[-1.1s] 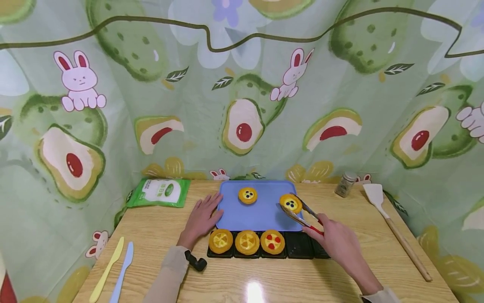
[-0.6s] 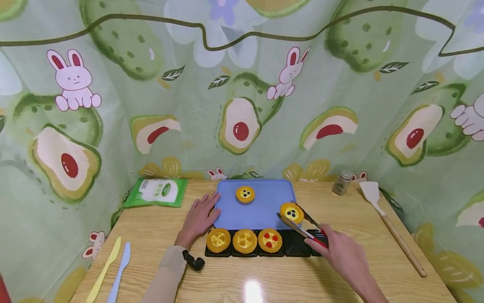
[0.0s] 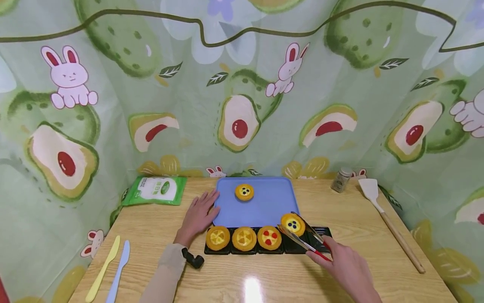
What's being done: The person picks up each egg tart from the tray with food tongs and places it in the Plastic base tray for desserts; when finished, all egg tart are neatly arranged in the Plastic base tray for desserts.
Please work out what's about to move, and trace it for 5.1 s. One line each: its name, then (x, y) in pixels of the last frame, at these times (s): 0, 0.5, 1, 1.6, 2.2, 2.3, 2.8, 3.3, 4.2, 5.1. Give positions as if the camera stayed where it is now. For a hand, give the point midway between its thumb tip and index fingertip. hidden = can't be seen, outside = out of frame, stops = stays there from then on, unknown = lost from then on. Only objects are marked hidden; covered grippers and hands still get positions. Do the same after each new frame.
metal tongs with red handles: (308, 241) (313, 251) (312, 252) (313, 249) (309, 234) (307, 233) (298, 223) (288, 212) (267, 202) (258, 197)
blueberry egg tart: (293, 225) (299, 234) (297, 237) stops
right hand: (313, 246) (318, 258) (317, 257) (318, 258) (317, 245) (315, 241) (305, 229) (294, 220) (276, 210) (267, 204)

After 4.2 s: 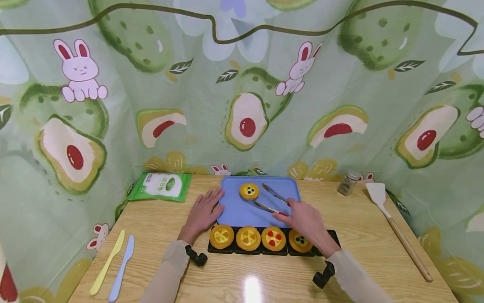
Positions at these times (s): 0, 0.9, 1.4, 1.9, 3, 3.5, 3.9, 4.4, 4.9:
metal tongs with red handles: (272, 203) (263, 197) (262, 198) (264, 197) (296, 214) (319, 230) (338, 242) (351, 256) (351, 257)
blueberry egg tart: (250, 192) (249, 191) (248, 191) (250, 189) (276, 200) (297, 211) (315, 221) (329, 236) (329, 238)
right hand: (281, 211) (272, 205) (272, 206) (274, 206) (304, 226) (325, 239) (342, 253) (358, 265) (358, 265)

